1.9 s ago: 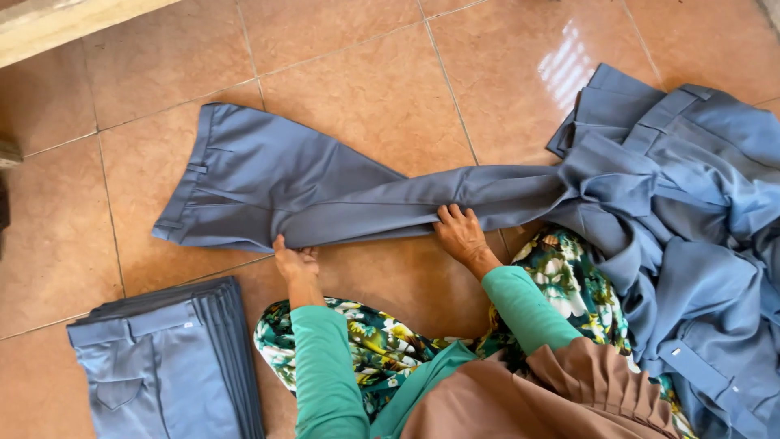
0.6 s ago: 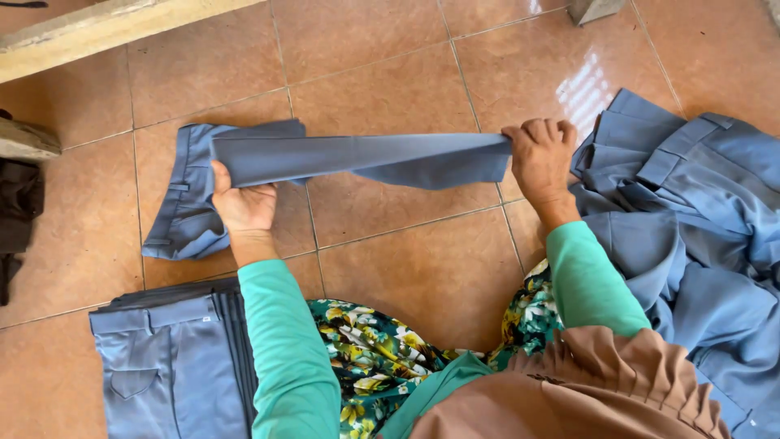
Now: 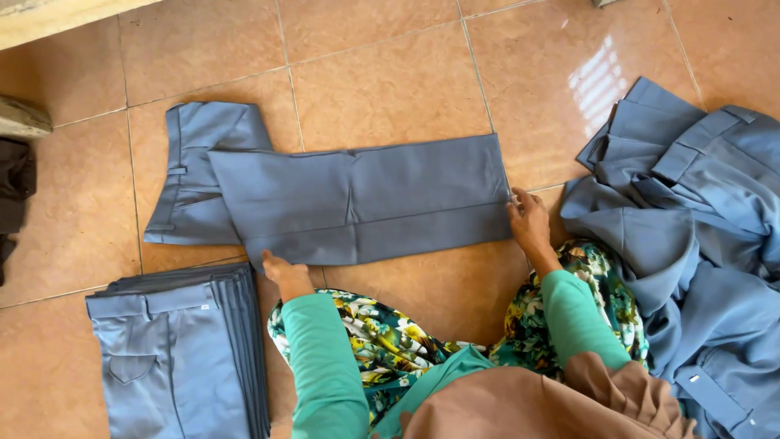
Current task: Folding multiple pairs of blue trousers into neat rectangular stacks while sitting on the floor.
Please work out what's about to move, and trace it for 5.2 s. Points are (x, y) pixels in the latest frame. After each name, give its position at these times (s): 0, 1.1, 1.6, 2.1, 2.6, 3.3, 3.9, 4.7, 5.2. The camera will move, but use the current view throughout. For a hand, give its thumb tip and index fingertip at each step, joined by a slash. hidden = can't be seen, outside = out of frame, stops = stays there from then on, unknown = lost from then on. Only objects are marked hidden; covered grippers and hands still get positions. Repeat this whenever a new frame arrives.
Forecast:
blue trousers: (329, 201) (390, 184) (359, 176) (353, 180) (406, 192) (422, 201) (424, 202) (418, 211) (327, 216)
left hand: (281, 246)/(271, 259) (504, 219)/(501, 198) (337, 209)/(363, 205) (353, 225)/(341, 206) (411, 253)/(414, 226) (484, 273)/(485, 269) (348, 251)/(326, 247) (351, 251)/(344, 255) (376, 157)/(354, 153)
right hand: (508, 204)/(514, 189) (578, 170)/(582, 135) (431, 190)/(433, 162) (484, 212)/(502, 193) (539, 201)/(540, 179) (447, 242)/(453, 210) (463, 249)/(458, 218) (444, 281)/(433, 238) (424, 276)/(417, 252)

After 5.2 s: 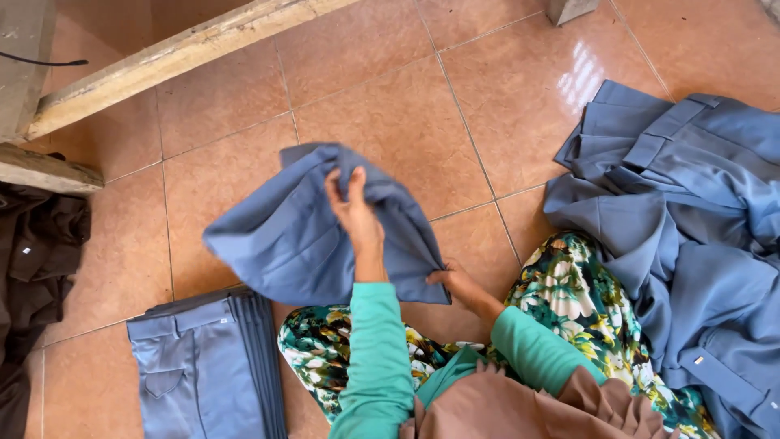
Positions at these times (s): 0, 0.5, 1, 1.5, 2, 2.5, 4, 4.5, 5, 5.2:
blue trousers: (327, 229) (403, 201) (410, 226) (409, 224) (408, 223) (411, 241) (181, 388) (175, 382) stops
left hand: (360, 171)/(342, 170) (442, 264)/(450, 287) (442, 272)/(433, 279) (443, 275)/(434, 286) (442, 273)/(436, 280) (430, 297)/(431, 298) outside (208, 362)/(171, 365) (277, 279)/(242, 270) (303, 266)/(272, 252)
right hand: (424, 282)/(416, 260) (451, 254)/(472, 230) (461, 197)/(479, 183) (467, 169)/(475, 172) (461, 218)/(481, 214) (464, 191)/(472, 190) (227, 328)/(235, 290) (222, 355)/(187, 340) (289, 281)/(269, 255) (321, 265)/(308, 238)

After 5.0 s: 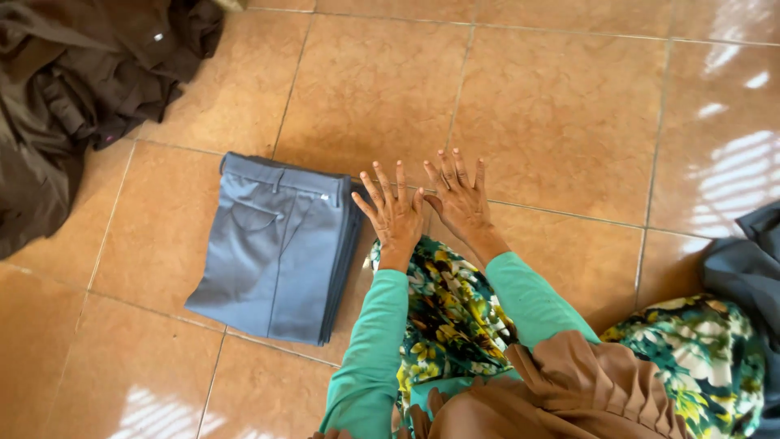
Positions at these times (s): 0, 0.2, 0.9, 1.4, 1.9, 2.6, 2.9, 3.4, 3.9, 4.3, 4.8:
blue trousers: hidden hidden outside outside outside outside outside outside outside outside (692, 250)
left hand: (421, 188)/(398, 162) (449, 188)/(430, 160) (729, 268)/(731, 229) outside outside (770, 245)/outside outside outside (690, 243)/(650, 244) (638, 197)/(592, 190) (454, 161)/(431, 161)
right hand: (424, 195)/(425, 161) (457, 196)/(464, 163) (737, 276)/outside outside outside outside outside outside (696, 311)/(689, 301) (666, 295)/(669, 269) (550, 253)/(543, 233)

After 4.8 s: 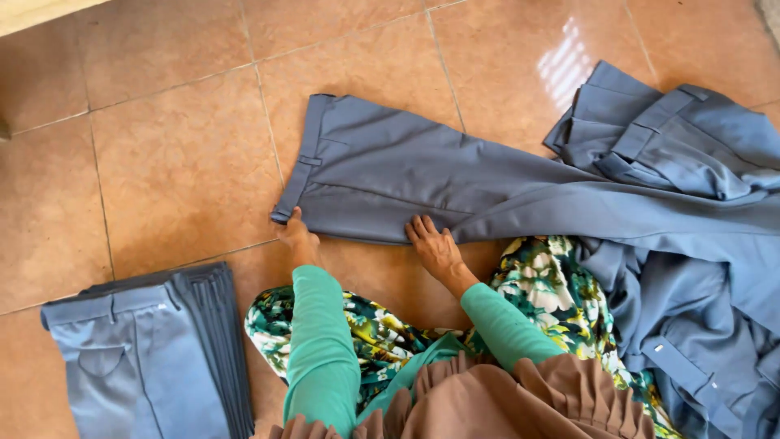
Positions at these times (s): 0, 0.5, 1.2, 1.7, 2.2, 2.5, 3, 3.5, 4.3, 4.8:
blue trousers: (512, 195) (443, 196) (342, 194) (316, 208) (328, 205) (317, 159) (310, 204) (300, 203) (300, 200) (294, 199)
left hand: (297, 199)/(278, 207) (286, 227)/(288, 249) (238, 228)/(249, 233) (332, 243)/(343, 260) (338, 214)/(356, 219) (251, 165)/(276, 151) (247, 243)/(263, 248) (296, 233)/(291, 248) (282, 246)/(290, 262) (279, 246)/(289, 261)
right hand: (422, 241)/(408, 227) (419, 234)/(416, 233) (469, 219)/(464, 219) (441, 216)/(433, 211) (474, 257)/(471, 260) (490, 165)/(493, 162) (465, 225)/(459, 206) (432, 224)/(439, 215) (440, 213)/(458, 202) (446, 201)/(461, 179)

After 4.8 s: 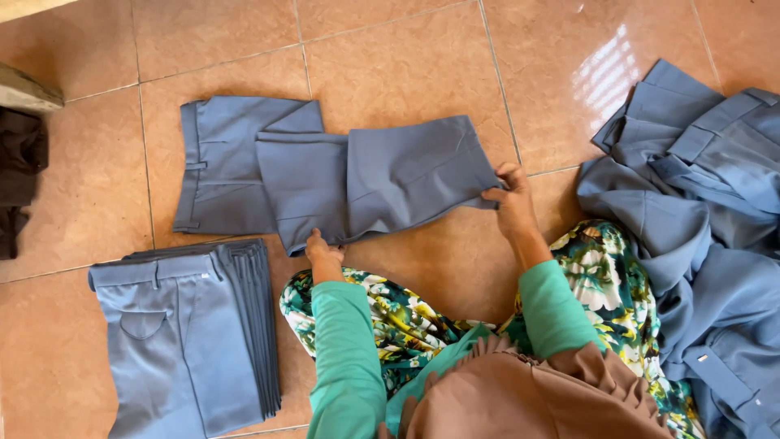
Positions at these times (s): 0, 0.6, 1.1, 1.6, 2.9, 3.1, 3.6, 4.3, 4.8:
blue trousers: (335, 178) (338, 176) (337, 179) (338, 183) (443, 172) (454, 166) (469, 157) (391, 159) (377, 172)
left hand: (311, 226)/(319, 242) (318, 215)/(319, 234) (313, 221)/(319, 239) (310, 214)/(317, 235) (465, 131)/(463, 120) (468, 122)/(465, 119) (477, 117)/(471, 100) (523, 254)/(518, 227) (383, 205)/(363, 190)
right hand: (483, 191)/(501, 170) (469, 177)/(486, 173) (499, 145)/(508, 144) (487, 204)/(513, 193) (658, 160)/(642, 171) (649, 164)/(640, 169) (688, 154)/(680, 151) (420, 148)/(418, 130) (517, 187)/(528, 174)

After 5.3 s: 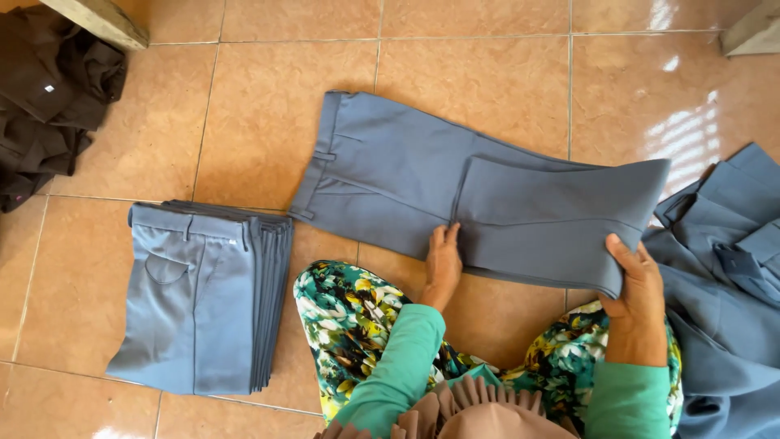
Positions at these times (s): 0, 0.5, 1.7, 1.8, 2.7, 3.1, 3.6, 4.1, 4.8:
blue trousers: (463, 198) (474, 219) (482, 218) (486, 219) (444, 216) (482, 196) (473, 252) (470, 246) (183, 312)
left hand: (448, 250)/(456, 224) (533, 305)/(519, 293) (420, 239)/(393, 219) (425, 244)/(390, 223) (452, 200)/(458, 165) (475, 265)/(475, 282) (467, 305)/(449, 293) (392, 291)/(394, 265) (207, 379)/(184, 384)
right hand: (611, 237)/(613, 224) (451, 231)/(464, 194) (475, 302)/(492, 256) (478, 299)/(495, 254) (484, 274)/(488, 263) (490, 268)/(499, 257) (535, 236)/(543, 239) (534, 186)/(548, 173) (237, 255)/(253, 233)

